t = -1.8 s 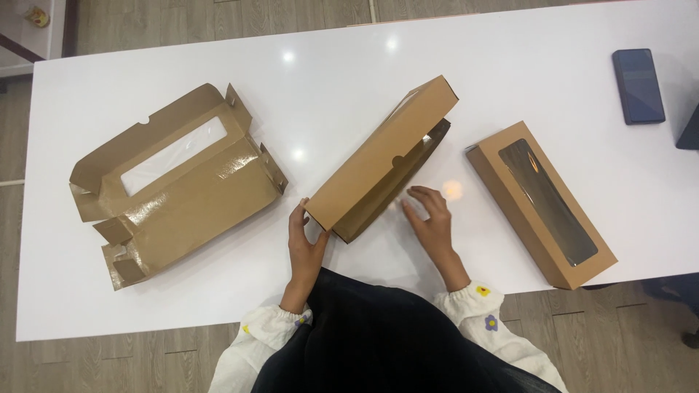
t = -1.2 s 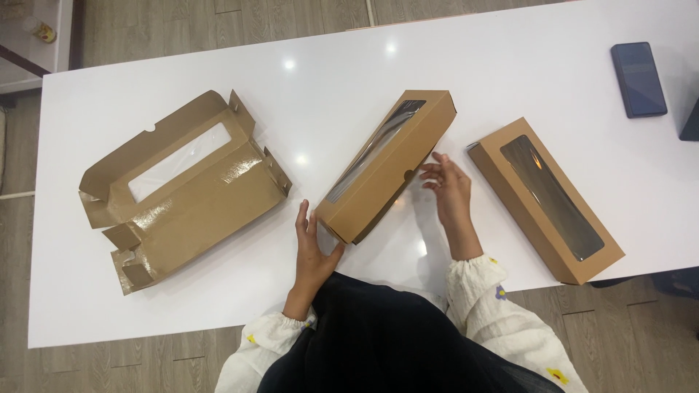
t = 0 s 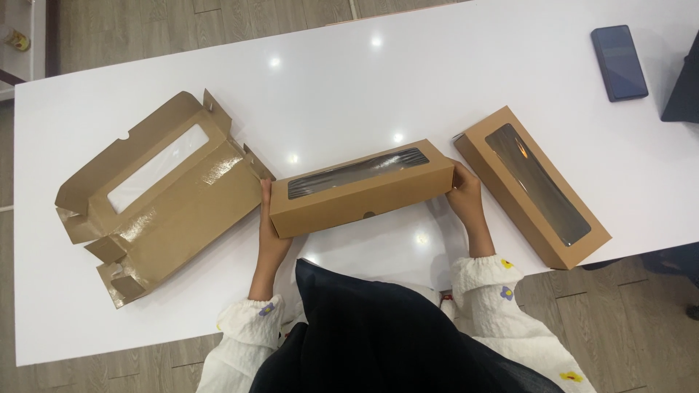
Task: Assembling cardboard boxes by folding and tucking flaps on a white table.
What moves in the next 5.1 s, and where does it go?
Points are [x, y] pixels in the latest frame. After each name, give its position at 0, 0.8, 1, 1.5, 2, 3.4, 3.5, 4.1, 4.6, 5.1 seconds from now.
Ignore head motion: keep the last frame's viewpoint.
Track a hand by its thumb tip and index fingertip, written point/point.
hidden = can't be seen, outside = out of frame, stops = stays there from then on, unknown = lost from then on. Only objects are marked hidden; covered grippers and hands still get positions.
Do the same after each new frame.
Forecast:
brown cardboard box with clear window: [362, 188] [362, 187] [362, 187] [362, 185] [364, 180] [368, 165] [370, 160] [348, 188] [341, 195] [346, 192]
left hand: [301, 215]/[261, 179] [291, 214]/[282, 208] [296, 215]/[284, 207] [297, 221]/[279, 203] [333, 218]/[337, 162] [347, 207]/[355, 196] [340, 199]/[338, 186] [352, 219]/[322, 199] [340, 228]/[317, 207] [337, 226]/[316, 206]
right hand: [437, 180]/[437, 155] [443, 179]/[444, 173] [441, 185]/[443, 174] [437, 192]/[443, 175] [375, 219]/[353, 167] [371, 196]/[366, 192] [376, 191]/[370, 188] [385, 215]/[394, 206] [380, 219]/[385, 219] [402, 227]/[408, 229]

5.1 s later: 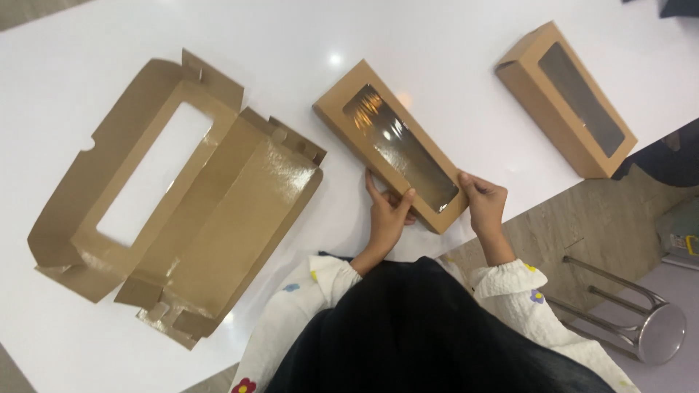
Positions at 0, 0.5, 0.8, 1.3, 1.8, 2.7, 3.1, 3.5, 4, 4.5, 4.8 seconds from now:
left hand: [412, 190]/[367, 171] [407, 194]/[365, 173] [409, 194]/[366, 173] [415, 187]/[371, 168] [421, 188]/[375, 167] [419, 191]/[375, 170] [420, 192]/[375, 171] [421, 192]/[375, 171] [421, 195]/[377, 174] [424, 194]/[375, 166] [426, 193]/[375, 165]
right hand: [460, 171]/[461, 171] [461, 182]/[459, 177] [454, 182]/[456, 176] [427, 142]/[427, 143] [404, 113]/[408, 113] [383, 85]/[387, 86] [368, 64]/[373, 66] [366, 61]/[371, 66] [361, 59]/[367, 67] [381, 82]/[386, 87] [386, 91]/[389, 94]

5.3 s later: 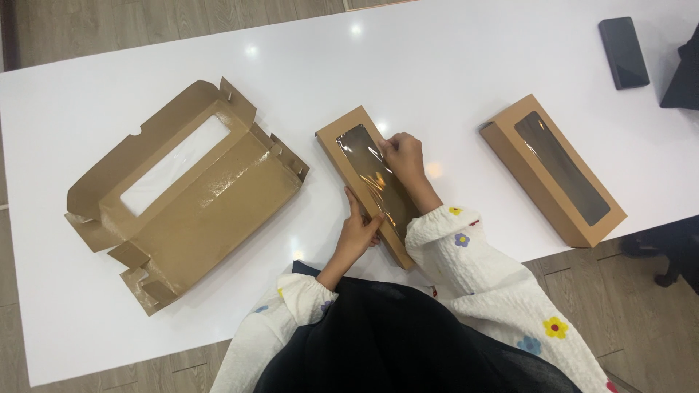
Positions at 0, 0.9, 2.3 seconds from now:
brown cardboard box with clear window: [374, 187] [379, 185] [576, 180]
left hand: [385, 214]/[351, 190] [386, 213]/[352, 189] [284, 239]/[267, 221]
right hand: [380, 142]/[387, 149] [405, 179]/[408, 186] [645, 227]/[634, 212]

